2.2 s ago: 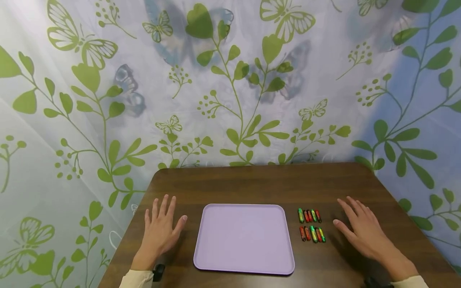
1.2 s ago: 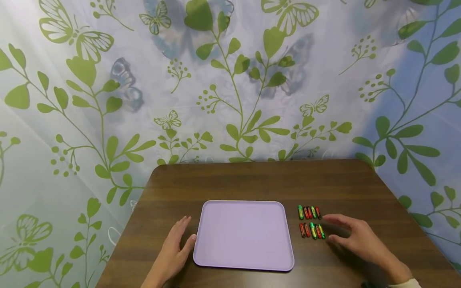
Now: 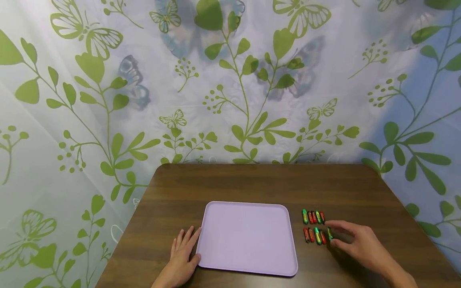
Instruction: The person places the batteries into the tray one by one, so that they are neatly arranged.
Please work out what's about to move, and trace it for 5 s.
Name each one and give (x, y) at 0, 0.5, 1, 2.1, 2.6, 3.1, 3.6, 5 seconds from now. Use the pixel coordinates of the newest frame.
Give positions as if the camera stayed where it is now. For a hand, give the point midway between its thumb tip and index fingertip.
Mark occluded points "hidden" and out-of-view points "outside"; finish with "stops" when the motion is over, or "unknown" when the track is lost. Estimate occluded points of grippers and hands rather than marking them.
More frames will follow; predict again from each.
small green and yellow battery: (330, 234) (298, 221) (262, 221) (210, 227) (204, 230) stops
right hand: (332, 235) (301, 223) (265, 221) (211, 229) (204, 229) (204, 229) (221, 220) (299, 222)

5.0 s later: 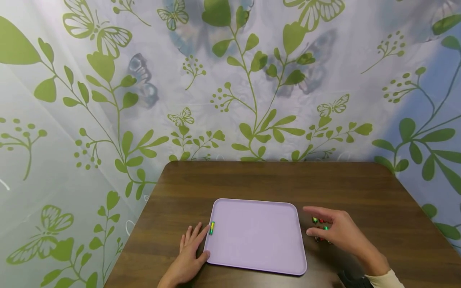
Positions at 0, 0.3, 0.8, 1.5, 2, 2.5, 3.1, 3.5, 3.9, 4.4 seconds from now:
small red and black battery: (332, 237) (332, 237) (332, 237) (333, 236) (335, 235) (317, 224) (281, 217) (260, 213) (243, 216) (228, 220)
right hand: (309, 222) (323, 227) (333, 236) (334, 237) (336, 235) (319, 225) (284, 218) (262, 214) (244, 217) (230, 220)

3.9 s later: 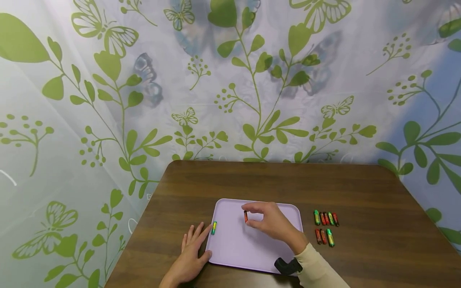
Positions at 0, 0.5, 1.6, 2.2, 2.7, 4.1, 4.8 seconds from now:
small red and black battery: (246, 216) (231, 220) (217, 227) stops
right hand: (247, 217) (233, 220) (216, 228) (220, 229) (241, 220) (312, 229) (330, 236)

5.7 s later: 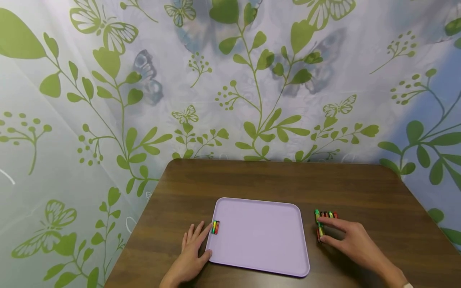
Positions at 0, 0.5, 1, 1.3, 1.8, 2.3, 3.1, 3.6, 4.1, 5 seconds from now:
large green and yellow battery: (320, 230) (298, 223) (279, 217) (270, 215) (251, 215) (236, 223) (221, 232) (219, 234) (215, 230) (215, 230)
right hand: (323, 231) (300, 226) (281, 219) (271, 216) (251, 217) (236, 224) (220, 233) (217, 235) (222, 224) (268, 226)

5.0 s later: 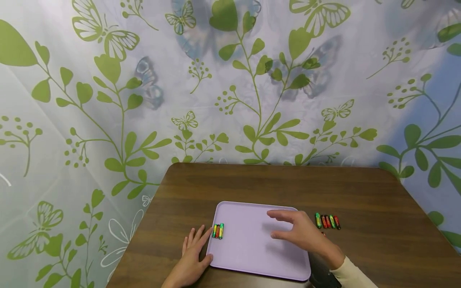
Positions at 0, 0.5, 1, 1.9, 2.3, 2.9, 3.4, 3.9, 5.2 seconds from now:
red and black battery: (328, 239) (328, 239) (328, 239) (325, 243) (320, 237) (285, 225) (255, 226) (233, 226) (224, 233)
right hand: (272, 226) (304, 233) (327, 241) (327, 243) (322, 239) (289, 225) (258, 225) (236, 226) (227, 232)

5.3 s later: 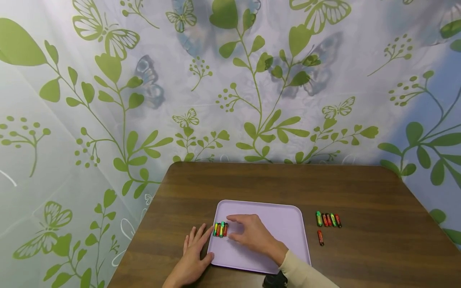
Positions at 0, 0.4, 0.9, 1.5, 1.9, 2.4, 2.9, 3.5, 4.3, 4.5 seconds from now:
red and black battery: (321, 238) (321, 238) (321, 238) (321, 238) (321, 238) (320, 236) (307, 230) (271, 223) (235, 229) (232, 229)
right hand: (231, 228) (245, 228) (276, 228) (313, 236) (324, 238) (322, 238) (310, 231) (274, 223) (237, 229) (233, 230)

